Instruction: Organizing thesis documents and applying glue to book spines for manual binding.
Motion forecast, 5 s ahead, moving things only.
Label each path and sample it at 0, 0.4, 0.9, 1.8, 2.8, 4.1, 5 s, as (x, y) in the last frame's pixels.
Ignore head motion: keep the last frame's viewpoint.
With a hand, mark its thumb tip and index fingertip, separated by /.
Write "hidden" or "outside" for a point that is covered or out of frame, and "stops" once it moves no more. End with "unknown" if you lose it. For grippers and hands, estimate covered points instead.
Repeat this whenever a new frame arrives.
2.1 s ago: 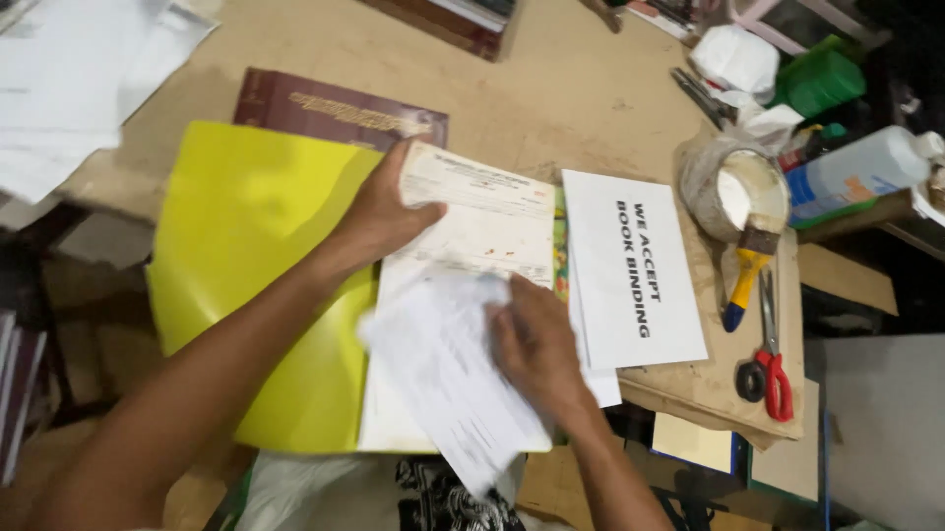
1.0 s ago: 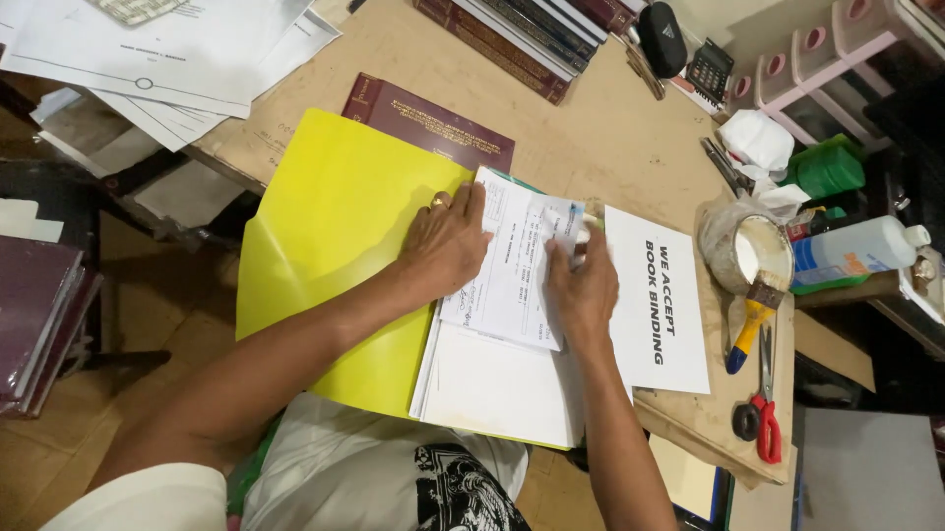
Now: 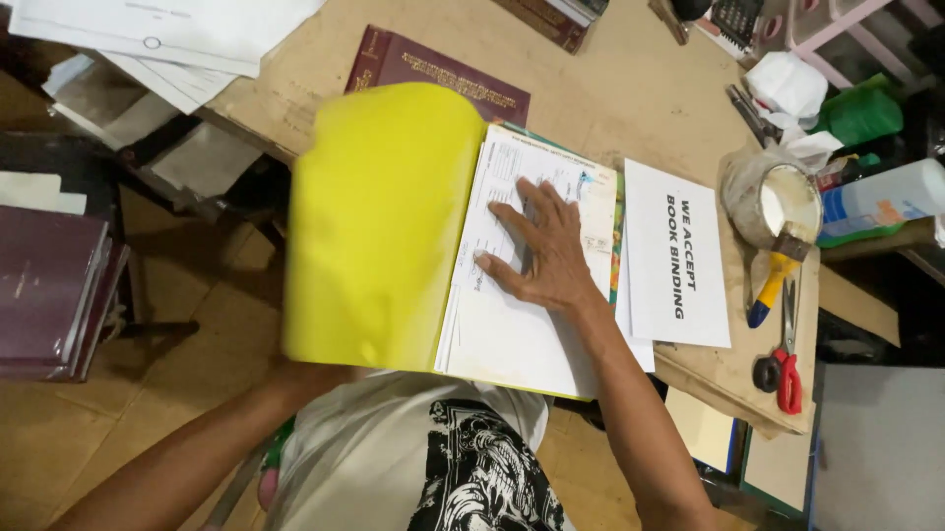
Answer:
yellow plastic folder: (406, 236) (547, 269) (517, 277) (445, 272) (461, 186) (903, 498) (824, 305)
white book binding sign: (676, 254) (676, 254) (675, 259) (674, 246) (505, 179) (897, 515) (828, 287)
left hand: (421, 306)/(434, 277) (492, 272)/(491, 220) (465, 287)/(420, 206) (393, 301)/(385, 256) (465, 269)/(435, 201) (644, 304)/(665, 289) (612, 273)/(595, 278)
right hand: (483, 267)/(490, 207) (612, 266)/(632, 234) (697, 311)/(739, 321) (718, 302)/(716, 303) (630, 430)/(591, 345) outside (808, 302)/(801, 303)

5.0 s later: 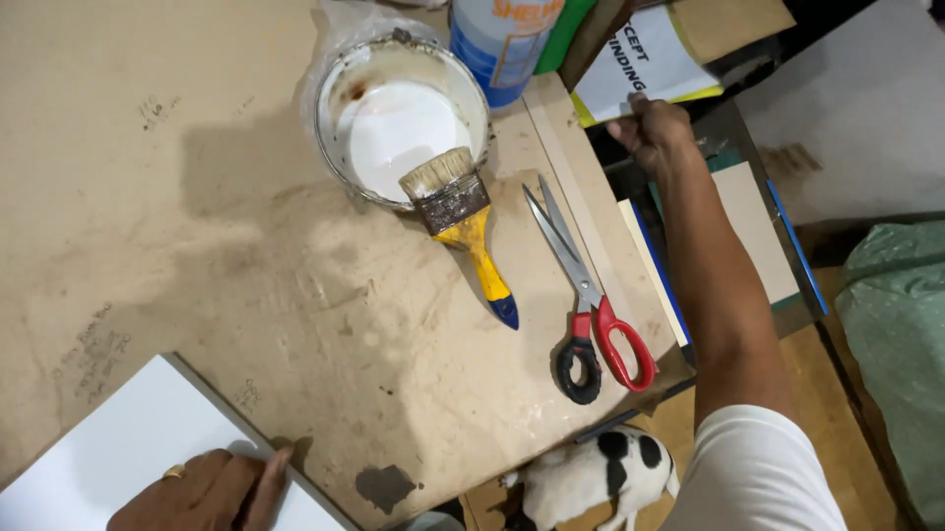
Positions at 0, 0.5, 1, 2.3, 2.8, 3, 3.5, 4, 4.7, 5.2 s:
yellow plastic folder: (650, 91) (661, 81) (682, 75) (664, 62) stops
white thesis page block: (155, 465) (155, 465) (155, 465) (155, 465) (155, 465) outside outside outside outside outside
left hand: (280, 447)/(250, 495) (283, 448)/(254, 489) (283, 447)/(250, 503) (290, 414)/(267, 454) (282, 430)/(252, 490) (307, 431)/(293, 433) outside outside outside outside
right hand: (633, 97)/(631, 98) (613, 71)/(597, 85) (626, 119)/(611, 126) (632, 83)/(617, 103) (653, 212)/(649, 223) (628, 347)/(620, 357) (396, 522)/(374, 522) outside outside outside

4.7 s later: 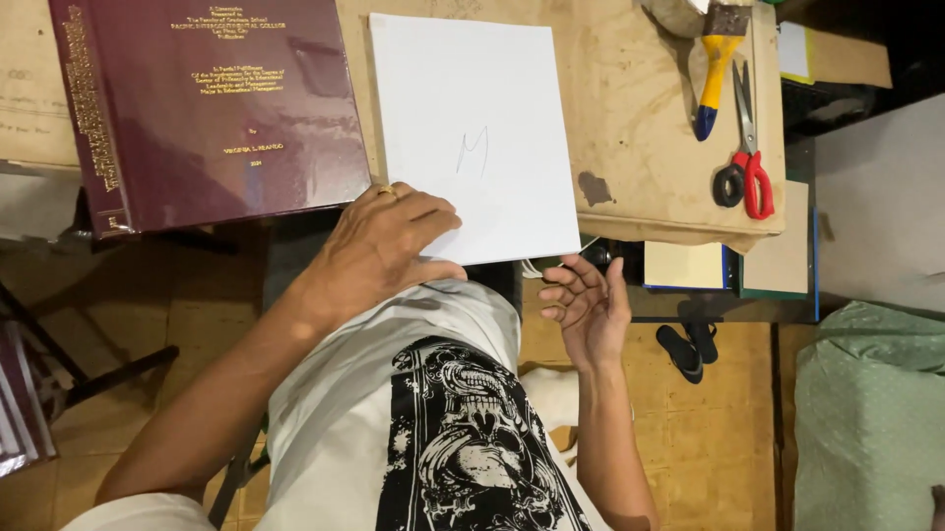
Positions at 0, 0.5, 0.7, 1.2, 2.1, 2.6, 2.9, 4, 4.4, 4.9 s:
white thesis page block: (472, 140) (480, 136) (479, 141) (488, 143) (478, 136) (412, 141) (403, 152) (435, 139) (492, 129) (506, 171)
maroon hardcover with gold lettering: (214, 106) (214, 106) (214, 106) (214, 106) (214, 106) (214, 106) (214, 106) (214, 106) (214, 106) (263, 93)
left hand: (462, 274)/(454, 229) (477, 248)/(477, 212) (507, 190)/(491, 159) (512, 95)/(504, 128) (373, 100)/(373, 103) (212, 134)/(203, 170) (210, 134)/(203, 168) (267, 90)/(264, 120) (310, 86)/(324, 72) outside
right hand: (624, 262)/(564, 257) (540, 221)/(573, 195) (578, 193)/(564, 155) (503, 204)/(509, 146) (577, 199)/(589, 145) (583, 205)/(585, 169) (475, 242)/(465, 193) (532, 316)/(513, 326) (628, 226)/(554, 221) (579, 250)/(578, 226)

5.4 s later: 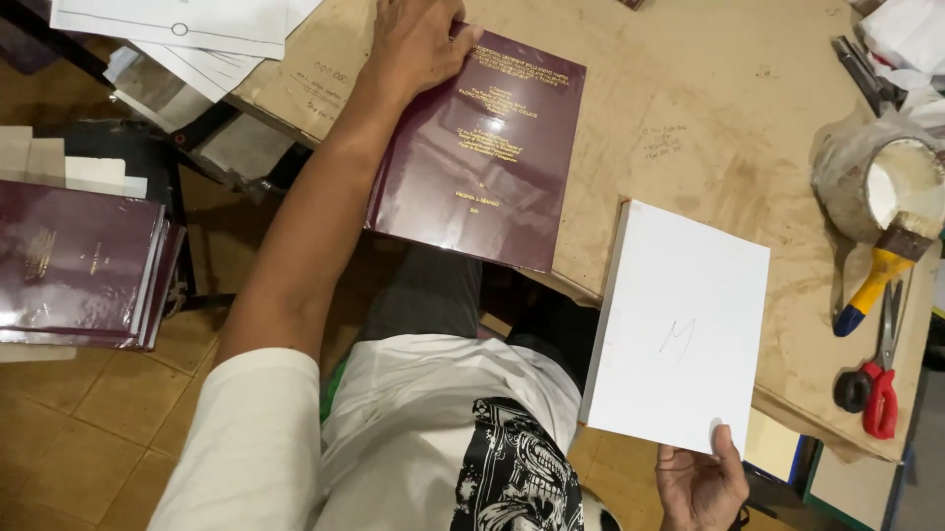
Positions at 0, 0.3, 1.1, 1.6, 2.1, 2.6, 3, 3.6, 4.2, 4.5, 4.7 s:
white thesis page block: (676, 327) (678, 330) (747, 348) (597, 203) hidden hidden hidden (558, 212) (810, 192) (792, 117) (826, 146)
maroon hardcover with gold lettering: (475, 148) (479, 147) (499, 145) (440, 158) (540, 191) (518, 202) (479, 307) (491, 360) (593, 275) (622, 219) (627, 245)
left hand: (479, 29)/(453, 26) (477, 24)/(451, 31) outside/(471, 1) (441, 24)/(450, 34) (489, 131)/(458, 54) (458, 225)/(455, 223) (418, 341)/(433, 332) (394, 243)/(427, 226) (411, 113)/(440, 101) (430, 92)/(471, 70) (420, 79)/(452, 63)
right hand: (718, 428)/(720, 396) (743, 436)/(725, 408) (778, 440)/(781, 415) (649, 275)/(646, 246) (670, 251)/(645, 250) (610, 253)/(623, 227) (579, 348)/(560, 323) (561, 400)/(577, 366) (625, 420)/(615, 399) (607, 381)/(597, 410) (602, 373)/(607, 409)

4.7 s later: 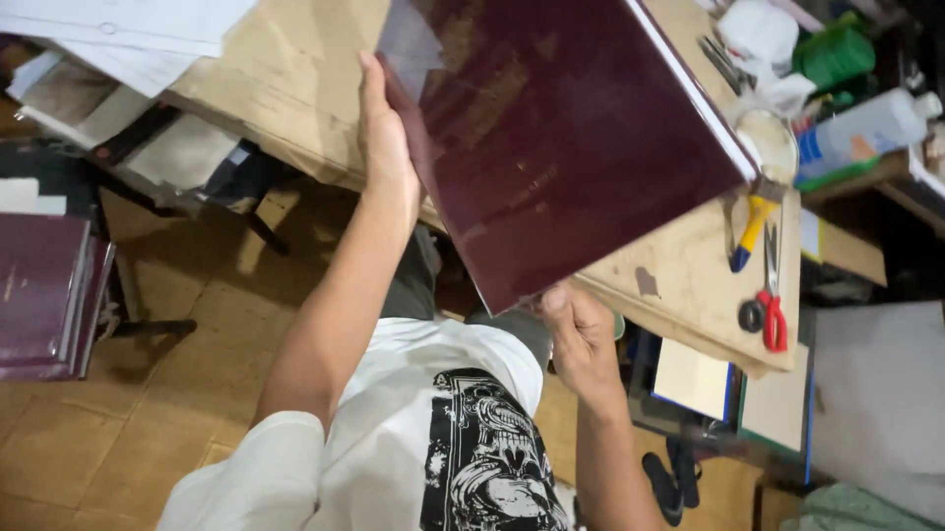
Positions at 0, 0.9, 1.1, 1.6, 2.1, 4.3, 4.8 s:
white thesis page block: (694, 89) (539, 148) (524, 182) (596, 346) (512, 223) hidden hidden
maroon hardcover with gold lettering: (554, 133) (505, 212) (490, 252) (498, 242) (474, 188) (133, 201) hidden
left hand: (367, 60)/(391, 55) (380, 131)/(370, 42) (390, 123)/(380, 77) (410, 95)/(408, 80) (402, 50)/(411, 30) (86, 220)/(64, 224) unknown
right hand: (554, 299)/(562, 335) (566, 307)/(579, 305) (569, 326)/(578, 308) (670, 170)/(643, 181) outside/(636, 51) unknown

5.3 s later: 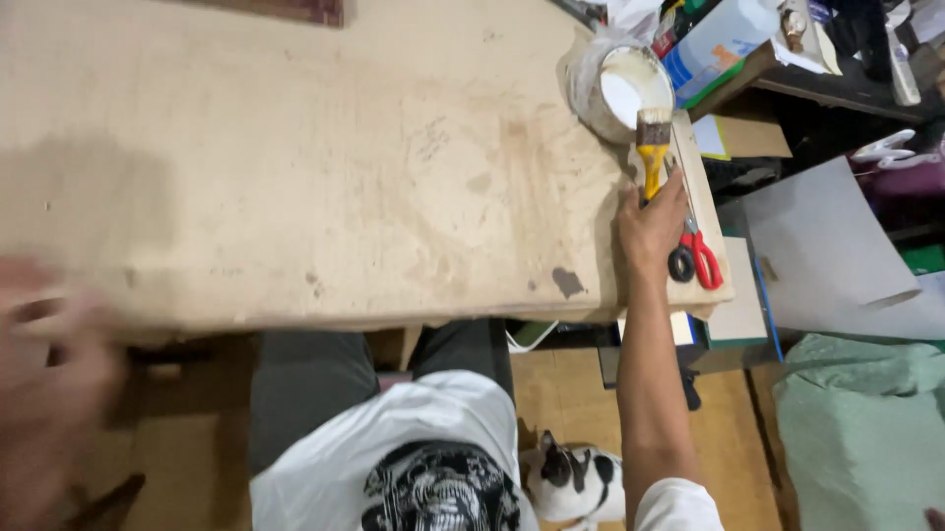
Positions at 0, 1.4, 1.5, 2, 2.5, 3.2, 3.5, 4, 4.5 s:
yellow-handled paintbrush: (651, 153) (680, 190) (672, 198) (737, 188) (675, 159) (582, 147) (680, 126) (705, 149) (687, 152)
can of white glue: (623, 91) (587, 135) (582, 145) stops
long cardboard strip: (698, 192) (698, 192) (698, 192) (698, 192) (698, 192) (695, 181) (739, 184) (678, 242) (658, 230)
red and black scissors: (694, 248) (694, 248) (694, 248) (694, 248) (694, 248) (694, 248) (694, 248) (664, 278) (661, 275)
left hand: (86, 297)/(47, 265) (539, 133)/(540, 130) (533, 144)/(533, 139) (504, 130)/(503, 126) (547, 175)/(551, 166) (582, 169)/(585, 170) (671, 161)/(680, 124) (693, 152)/(686, 151) (679, 153)/(668, 157)
right hand: (632, 186)/(677, 168) (673, 203)/(678, 189) (665, 213)/(667, 201) (727, 209)/(723, 191) (651, 186)/(646, 175) (700, 213)/(706, 201) (715, 229)/(731, 212) (670, 276)/(687, 276) (660, 270)/(674, 264)

